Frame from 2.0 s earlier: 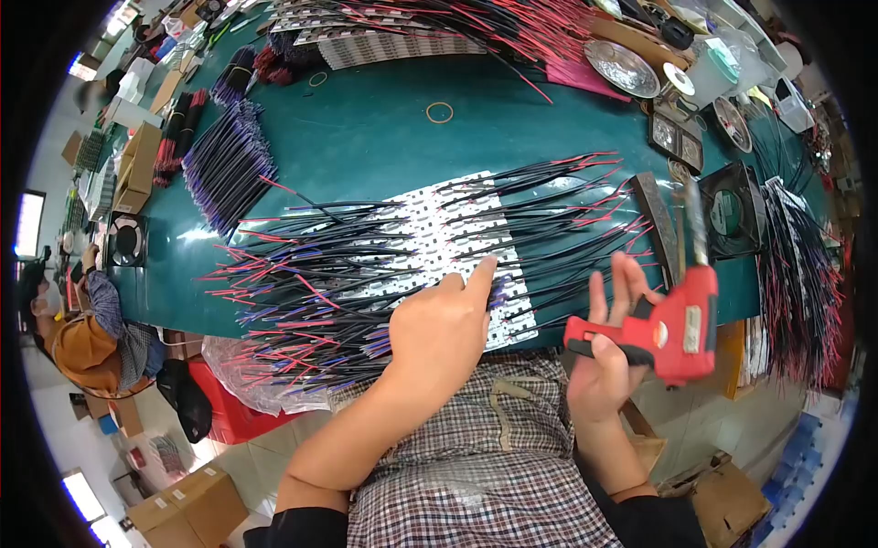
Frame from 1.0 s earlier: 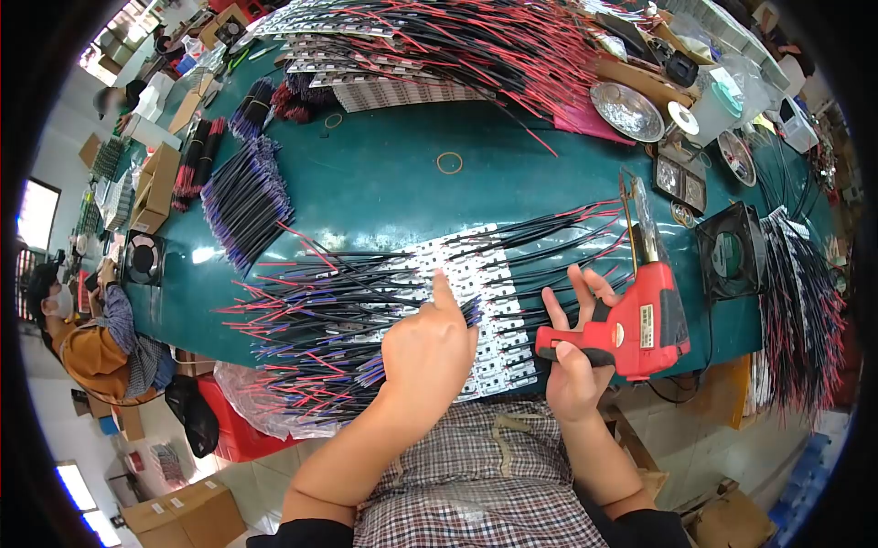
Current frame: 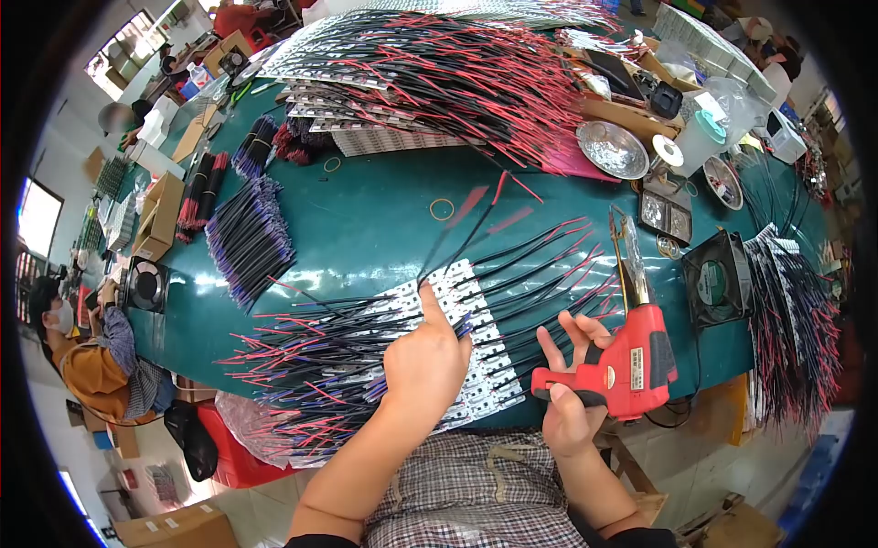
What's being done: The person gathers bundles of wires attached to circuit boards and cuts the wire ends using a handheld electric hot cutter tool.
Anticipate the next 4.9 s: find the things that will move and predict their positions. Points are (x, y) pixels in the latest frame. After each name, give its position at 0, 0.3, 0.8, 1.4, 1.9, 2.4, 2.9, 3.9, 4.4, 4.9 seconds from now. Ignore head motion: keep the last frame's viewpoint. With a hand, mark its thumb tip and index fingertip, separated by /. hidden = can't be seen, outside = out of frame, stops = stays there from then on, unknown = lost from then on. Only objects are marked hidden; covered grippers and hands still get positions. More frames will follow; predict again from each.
red soldering gun: (634, 359) (628, 358) (637, 367) (601, 347) (610, 346) (627, 370) (556, 379) (529, 367) (526, 366) (522, 368)
white circuit board panel with wires: (446, 345) (447, 348) (439, 357) stops
handful of blue-tipped black wires: (423, 356) (393, 354) (380, 351) (339, 365) (264, 374) (380, 302) (374, 300) stops
left hand: (468, 337)/(417, 288) (434, 338)/(390, 305) (399, 328)/(392, 290) (356, 363)/(348, 309) (275, 364)/(278, 325) (412, 299)/(403, 294) (409, 293)/(394, 287) (402, 290)/(391, 288) stops
right hand: (553, 390)/(597, 323) (549, 393)/(593, 322) (549, 404)/(595, 334) (531, 380)/(567, 314) (532, 376)/(573, 313) (547, 414)/(583, 352) (509, 419)/(515, 388) (486, 407)/(492, 386) stops

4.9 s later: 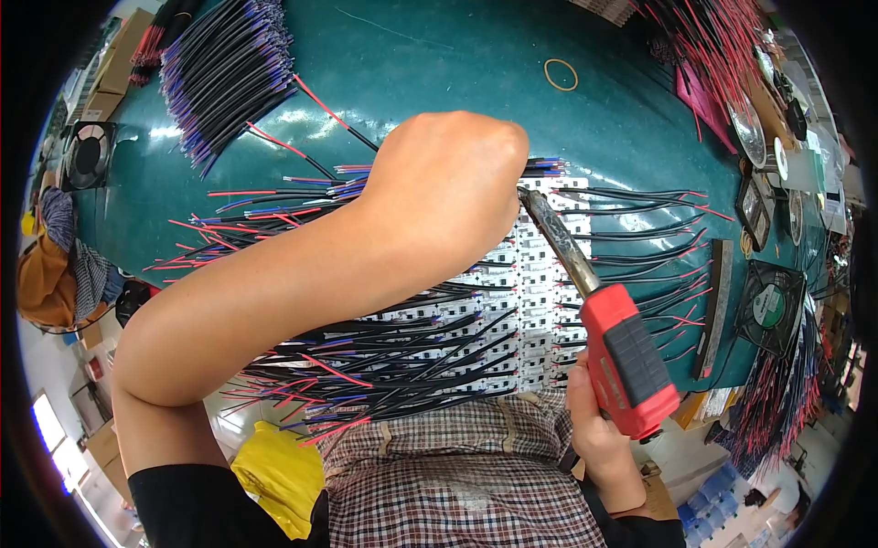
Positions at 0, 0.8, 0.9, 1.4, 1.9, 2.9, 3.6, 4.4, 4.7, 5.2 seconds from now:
red soldering gun: (621, 342) (626, 349) (626, 348) (634, 341) (737, 347) (687, 387) (619, 359) (629, 361) stops
handful of blue-tipped black wires: (446, 177) (444, 180) (443, 180) (445, 180) (449, 173) (436, 200) (427, 202) (446, 199) stops
left hand: (495, 181)/(478, 172) (494, 186)/(476, 174) (496, 185)/(479, 176) (497, 186)/(479, 174) (498, 183)/(480, 170) (507, 209)/(498, 185) (497, 216)/(476, 194) stops
right hand: (561, 375)/(576, 355) (560, 381)/(569, 363) (558, 382)/(567, 364) (566, 380)/(574, 364) (683, 370)/(703, 313) (635, 430)/(639, 359) (557, 385)/(567, 369) (567, 383)/(578, 362) (571, 385)/(579, 373) (566, 383)/(572, 375)

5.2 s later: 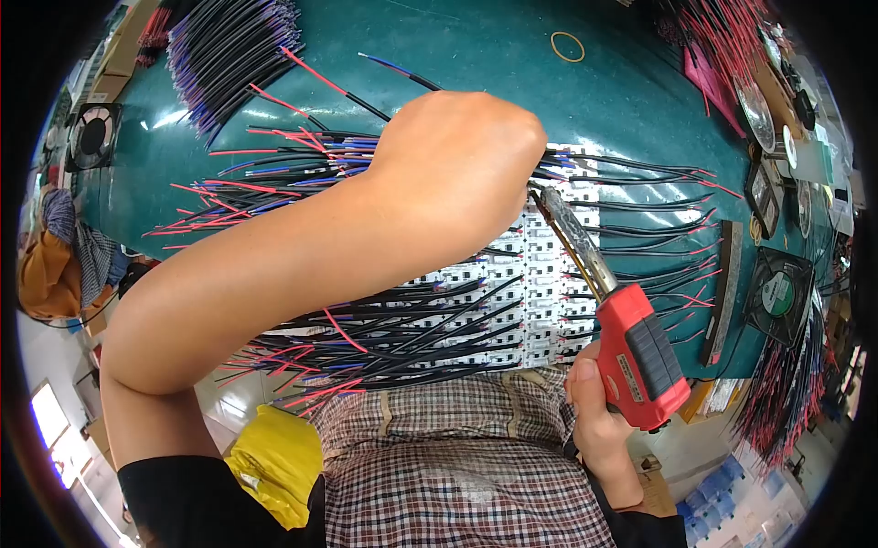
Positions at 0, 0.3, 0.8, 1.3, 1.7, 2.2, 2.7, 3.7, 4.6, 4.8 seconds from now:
red soldering gun: (635, 342) (641, 347) (658, 355) (658, 374) (634, 367) (627, 360) (636, 364) (639, 373) (635, 389) (630, 385)
handful of blue-tipped black wires: (456, 158) (459, 156) (442, 148) (453, 173) (444, 186) (452, 184) (456, 184) (462, 184) (446, 210) (448, 212)
left hand: (502, 177)/(486, 158) (505, 178)/(488, 160) (519, 167)/(496, 145) (526, 183)/(511, 156) (506, 196)/(487, 187) (502, 194)/(488, 181) (505, 194)/(488, 185) (504, 195)/(487, 185) (515, 218)/(493, 205) (516, 222)/(489, 208)
right hand: (574, 359)/(581, 351) (580, 366)/(586, 363) (595, 371)/(603, 361) (596, 390)/(604, 374) (564, 392)/(574, 366) (561, 384)/(574, 363) (575, 381)/(583, 364) (579, 390)/(582, 390) (577, 410)/(591, 381) (563, 404)/(574, 383)

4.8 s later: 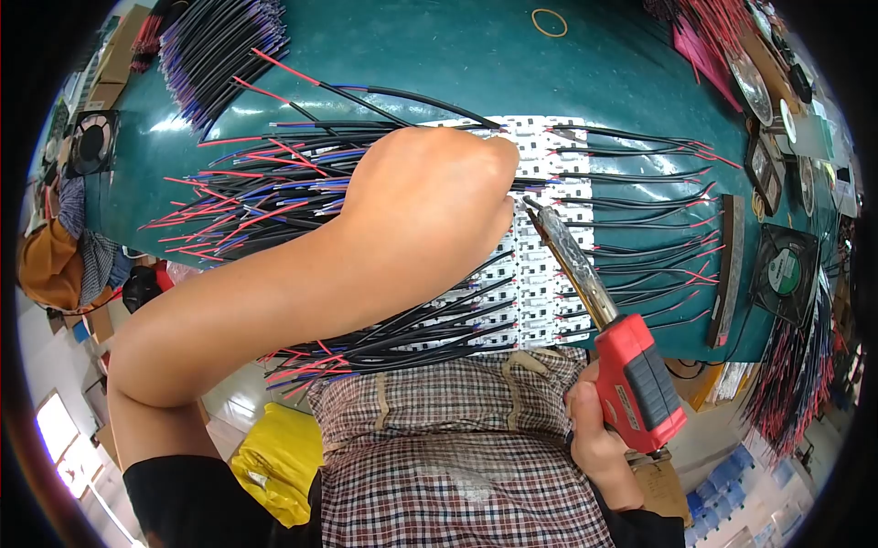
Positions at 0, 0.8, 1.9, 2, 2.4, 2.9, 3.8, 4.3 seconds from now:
red soldering gun: (634, 369) (622, 364) (625, 370) (630, 375) (646, 381) (654, 395) (619, 379) (630, 389)
handful of blue-tipped black wires: (429, 188) (444, 200) (450, 193) (451, 193) (441, 175) (446, 179) (439, 217) (448, 213)
left hand: (501, 195)/(471, 182) (502, 212)/(483, 197) (502, 201)/(482, 192) (503, 199)/(482, 191) (511, 190)/(491, 175) (532, 183)/(522, 160) (505, 227)/(488, 209) (504, 224)/(489, 208)
right hand: (564, 391)/(575, 369) (559, 387)/(573, 368) (559, 392)/(570, 369) (558, 398)/(570, 375) (572, 396)/(580, 372) (594, 403)/(600, 394) (560, 394)/(575, 378) (562, 402)/(575, 387)

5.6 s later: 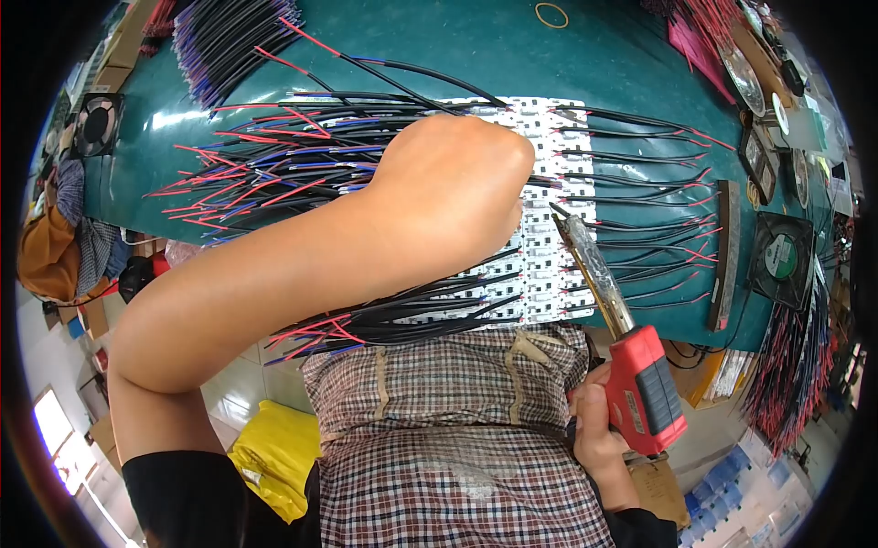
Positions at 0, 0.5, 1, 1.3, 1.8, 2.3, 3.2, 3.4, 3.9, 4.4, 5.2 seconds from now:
red soldering gun: (643, 378) (653, 391) (626, 379) (623, 375) (618, 375) (624, 379) (615, 379) (619, 384) (611, 382) (641, 385) (643, 389)
handful of blue-tipped black wires: (447, 178) (446, 199) (443, 216) (452, 213) (461, 206) (461, 203) (462, 207) (463, 205) (464, 204) (461, 203) (444, 330)
left hand: (501, 192)/(487, 179) (527, 205)/(509, 190) (502, 224)/(489, 209) (506, 223)/(495, 209) (511, 222)/(495, 207) (508, 219)/(492, 204) (511, 223)/(492, 210) (511, 223)/(492, 210) (512, 223)/(493, 209) (509, 219)/(490, 206) (496, 314)/(483, 314)
right hand: (574, 392)/(580, 372) (593, 400)/(601, 384) (564, 397)/(572, 386) (561, 394)/(571, 384) (556, 393)/(566, 381) (564, 394)/(576, 381) (557, 399)/(570, 383) (560, 400)/(574, 383) (557, 395)/(573, 380) (572, 398)/(581, 381) (585, 400)/(595, 378)

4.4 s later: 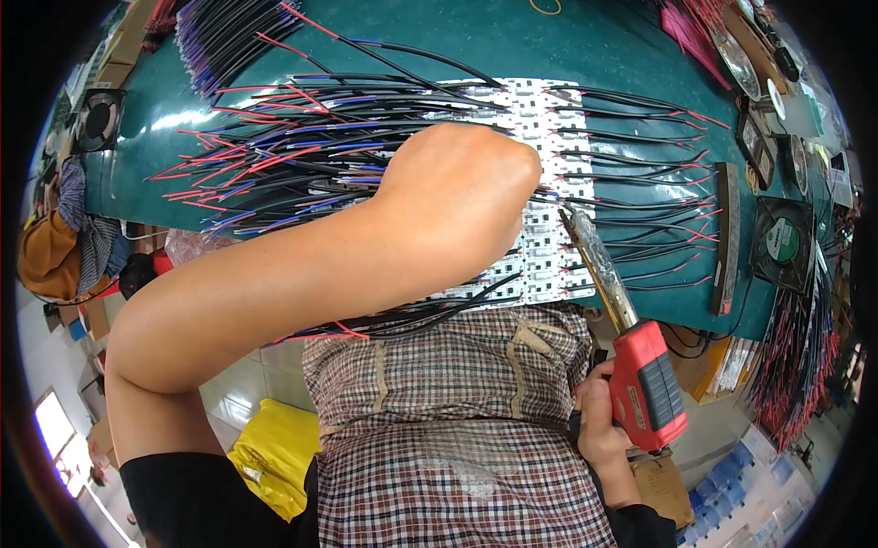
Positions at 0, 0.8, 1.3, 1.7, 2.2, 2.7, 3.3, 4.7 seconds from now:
red soldering gun: (645, 373) (647, 376) (627, 376) (620, 369) (615, 370) (621, 379) (615, 378) (630, 402)
handful of blue-tipped black wires: (454, 186) (437, 306) (443, 233) (443, 233) (451, 227) (455, 223) (454, 218) (451, 254)
left hand: (503, 201)/(484, 188) (491, 290)/(476, 289) (509, 225)/(495, 211) (509, 226)/(499, 211) (507, 221)/(490, 216) (507, 218)/(492, 211) (504, 216)/(490, 212) (510, 245)/(506, 236)
right hand: (574, 388)/(583, 370) (588, 389)/(597, 366) (563, 397)/(572, 381) (561, 391)/(571, 377) (559, 387)/(569, 373) (564, 395)/(575, 380) (554, 395)/(562, 383) (570, 413)/(575, 401)

